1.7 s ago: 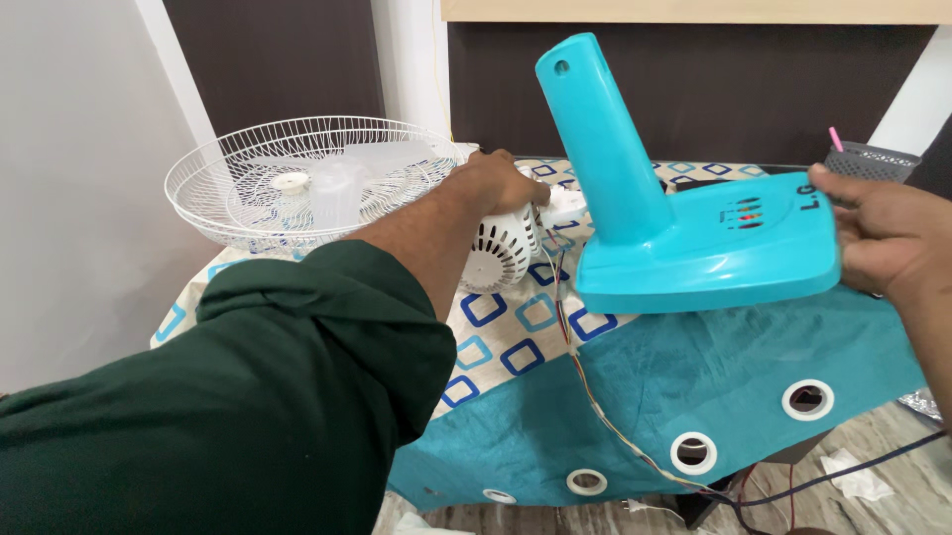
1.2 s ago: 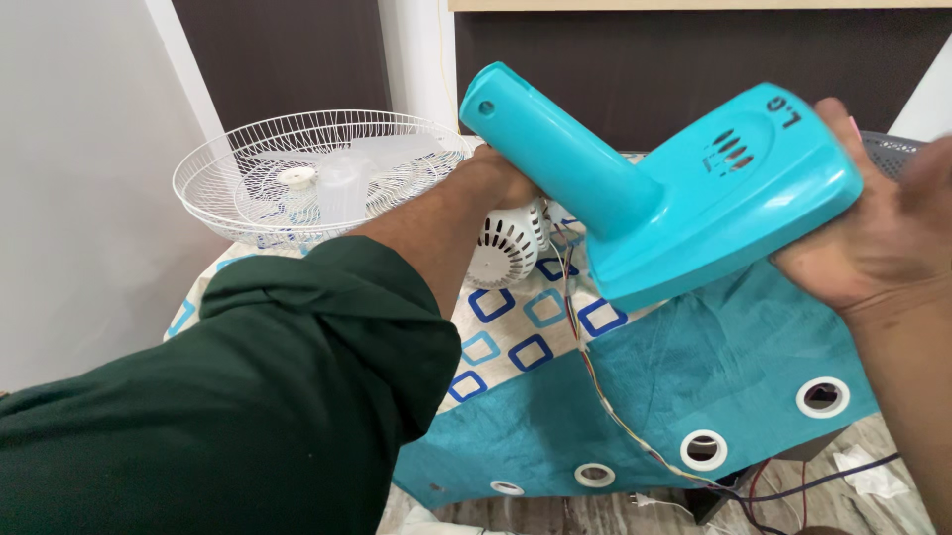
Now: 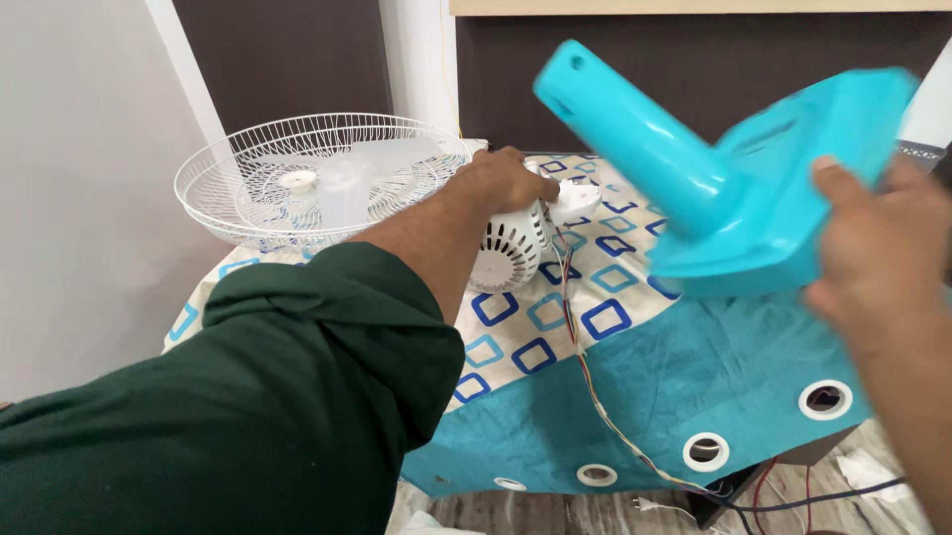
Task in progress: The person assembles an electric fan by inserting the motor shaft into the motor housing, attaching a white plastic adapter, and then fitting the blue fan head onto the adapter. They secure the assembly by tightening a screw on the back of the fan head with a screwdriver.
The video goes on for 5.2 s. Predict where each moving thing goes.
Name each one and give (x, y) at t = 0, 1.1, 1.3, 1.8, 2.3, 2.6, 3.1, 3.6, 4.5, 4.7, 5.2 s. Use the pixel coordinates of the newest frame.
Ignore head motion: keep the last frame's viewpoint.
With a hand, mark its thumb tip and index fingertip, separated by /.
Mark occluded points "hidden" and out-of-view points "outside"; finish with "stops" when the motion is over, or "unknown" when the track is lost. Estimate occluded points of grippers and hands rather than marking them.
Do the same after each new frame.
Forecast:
turquoise plastic fan stand: (739, 186) (820, 193) (821, 197) (815, 187) (805, 198) (807, 181) (785, 183) (774, 187) (773, 193) (774, 193) (782, 191)
left hand: (553, 194)/(516, 165) (552, 195)/(515, 161) (554, 194)/(517, 160) (558, 197)/(522, 158) (557, 196)/(521, 165) (558, 194)/(522, 163) (562, 195)/(521, 162) (559, 200)/(521, 168) (564, 197)/(526, 161) (566, 199)/(526, 159) (573, 189)/(532, 164)
right hand: (819, 160)/(831, 138) (872, 121)/(922, 70) (869, 114)/(918, 65) (864, 106)/(906, 59) (842, 169)/(883, 132) (847, 168)/(912, 106) (810, 165)/(882, 115) (808, 178)/(865, 121) (790, 220)/(895, 191) (794, 229)/(920, 193) (709, 392)/(720, 368)

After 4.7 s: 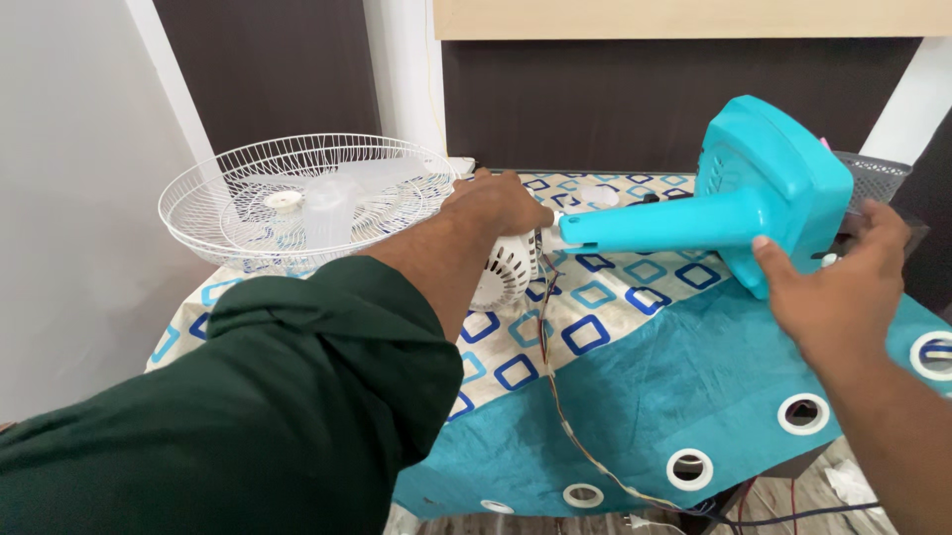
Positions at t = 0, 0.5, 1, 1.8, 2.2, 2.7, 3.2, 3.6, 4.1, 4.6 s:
white fan motor housing: (509, 265) (496, 265) (492, 240) stops
bundle of thin motor wires: (555, 391) (555, 391) (555, 391) (647, 384) (553, 285) (582, 325) (559, 294) (544, 284) (555, 283) (548, 271)
left hand: (548, 219)/(509, 181) (554, 210)/(515, 186) (635, 489)/(646, 458) (625, 379)/(618, 374) (536, 294)/(541, 302) (562, 346)/(561, 361) (545, 287)/(554, 303) (538, 289)/(551, 306) (549, 293)/(557, 303) (541, 290)/(546, 309)
right hand: (763, 246)/(876, 212) (691, 405)/(701, 381) (736, 409)/(729, 401) (695, 416)/(682, 410) (687, 380)/(676, 398) (636, 274)/(610, 287) (586, 269)/(569, 282) (562, 267)/(549, 281) (574, 260)/(561, 273) (584, 240)/(574, 259)

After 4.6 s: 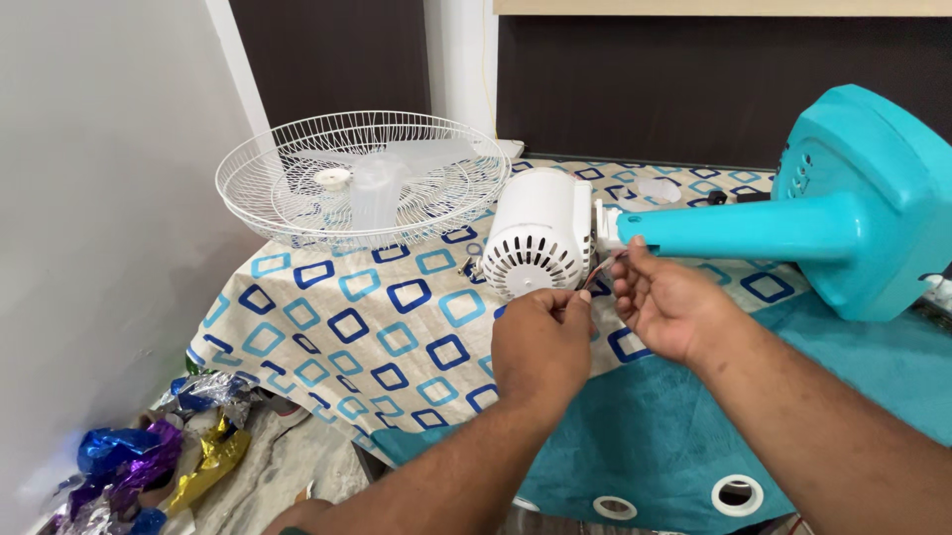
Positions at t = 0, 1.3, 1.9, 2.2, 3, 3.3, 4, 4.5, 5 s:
turquoise plastic fan stand: (842, 223) (837, 219) (829, 218) (832, 218) (820, 185) (853, 160) (812, 133) (760, 141) (748, 140)
white fan motor housing: (541, 232) (541, 232) (522, 209) (526, 207) (535, 210) (552, 233) stops
bundle of thin motor wires: (593, 273) (608, 269) (640, 269) (640, 269) (648, 274) (667, 281) (709, 249) (707, 234) (702, 236)
left hand: (584, 295)/(587, 315) (591, 291)/(596, 295) (598, 274)/(622, 248) (589, 266)/(607, 249) (610, 276)/(607, 265) (620, 288)/(620, 279) (694, 265)/(682, 273) (689, 248)/(714, 273) (690, 250)/(693, 256)
right hand: (635, 241)/(622, 261) (712, 219)/(701, 230) (705, 217)/(687, 230) (713, 219)/(699, 230) (744, 219)/(740, 232) (751, 218)/(749, 223) (792, 144)/(767, 157) (765, 119)/(723, 161) (756, 118)/(731, 171)

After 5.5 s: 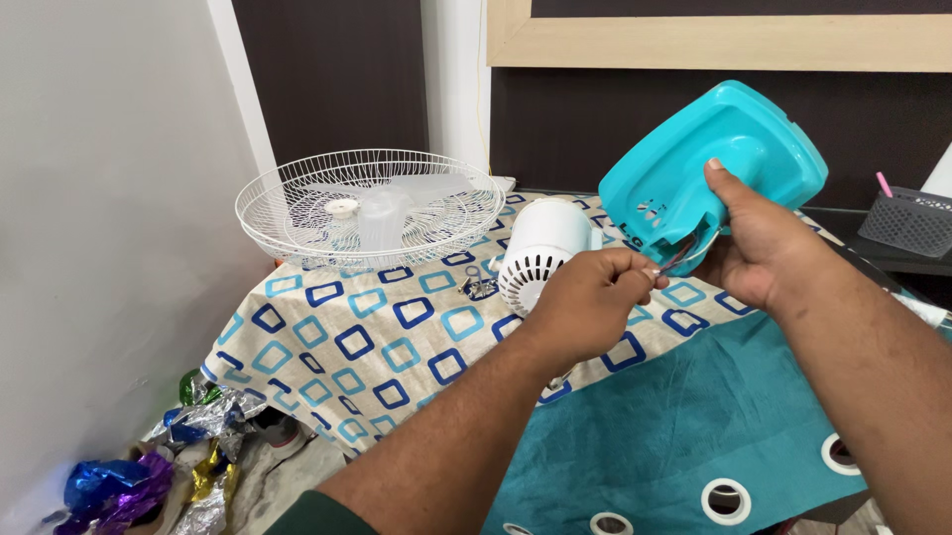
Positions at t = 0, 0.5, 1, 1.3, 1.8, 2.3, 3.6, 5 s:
bundle of thin motor wires: (672, 263) (688, 271) (671, 262) (669, 257) (657, 264) (643, 272) (637, 278) (647, 273)
left hand: (655, 274)/(667, 283) (667, 279)/(668, 282) (651, 267)/(658, 288) (650, 259)/(660, 284) (639, 269)/(646, 305) (630, 280)/(638, 297) (640, 290)/(631, 289) (642, 288)/(639, 296)
right hand: (715, 162)/(703, 206) (708, 167)/(688, 204) (711, 169)/(704, 210) (708, 169)/(695, 205) (684, 182)/(668, 212) (673, 190)/(656, 217) (675, 189)/(654, 214) (681, 192)/(682, 225)

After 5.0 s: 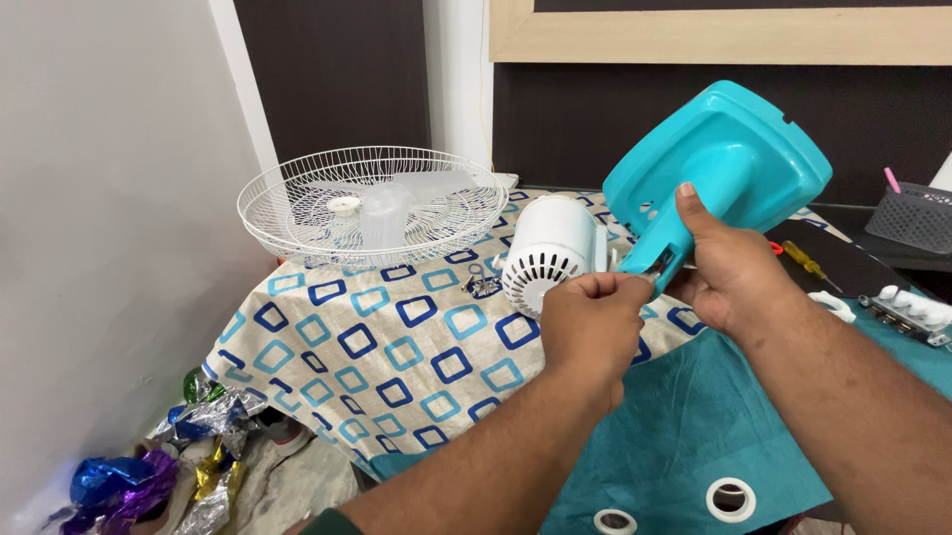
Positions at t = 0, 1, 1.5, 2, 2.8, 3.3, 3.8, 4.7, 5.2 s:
turquoise plastic fan stand: (717, 174) (718, 175) (727, 181) (726, 180) (723, 183) (715, 181) (690, 177) (680, 163) (682, 159)
bundle of thin motor wires: (653, 270) (646, 277) (626, 302) (630, 278) (624, 293) (632, 292) (626, 270) (615, 257) (618, 257)
left hand: (648, 285)/(644, 293) (651, 285)/(563, 249) (632, 321)/(637, 292) (616, 293)/(599, 270) (622, 296)/(614, 306) (623, 299)/(599, 265) (618, 275)/(622, 237) (607, 262)/(609, 225) (611, 261)/(610, 226)
right hand: (687, 188)/(688, 222) (676, 198)/(674, 226) (686, 192)/(668, 212) (681, 202)/(696, 236) (673, 205)/(673, 236) (685, 200)/(669, 235) (698, 219)/(681, 244) (801, 305)/(829, 303) (822, 314)/(814, 340)

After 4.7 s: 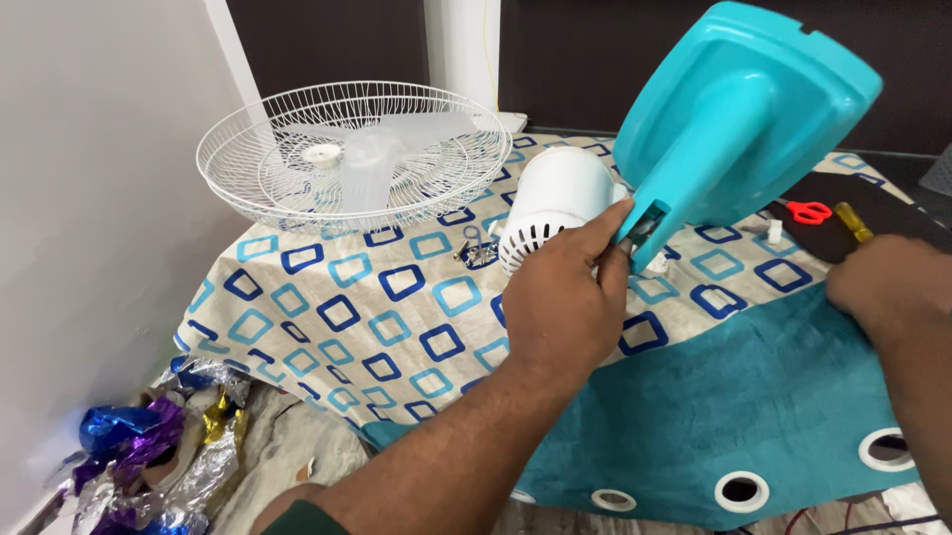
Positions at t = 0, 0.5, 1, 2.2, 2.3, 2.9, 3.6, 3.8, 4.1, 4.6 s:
turquoise plastic fan stand: (732, 122) (735, 116) (732, 133) (748, 127) (742, 129) (710, 137) (706, 126) (704, 121) stops
bundle of thin motor wires: (634, 242) (638, 242) (634, 243) (658, 244) (656, 248) (673, 250) (709, 217) (712, 209) (714, 203) (647, 388)
yellow-handled screwdriver: (857, 226) (838, 229) (846, 235) (823, 158) (801, 162) (802, 171) (825, 287) (806, 297) (796, 288) (794, 287)
left hand: (624, 248)/(629, 200) (628, 247)/(630, 201) (628, 245)/(633, 200) (649, 247)/(657, 202) (648, 247)/(658, 200) (668, 260)/(649, 198) (712, 231)/(685, 160) (716, 222)/(682, 157) (711, 223)/(675, 163) (701, 226)/(679, 176)
right hand: (836, 280)/(868, 278) (858, 290)/(844, 317) (894, 250)/(880, 234) (773, 157)/(785, 150) (744, 168)/(759, 154) (746, 180)/(776, 160) (760, 269)/(775, 259) (750, 270)/(765, 265) (740, 260)/(751, 250) (742, 258)/(755, 246)

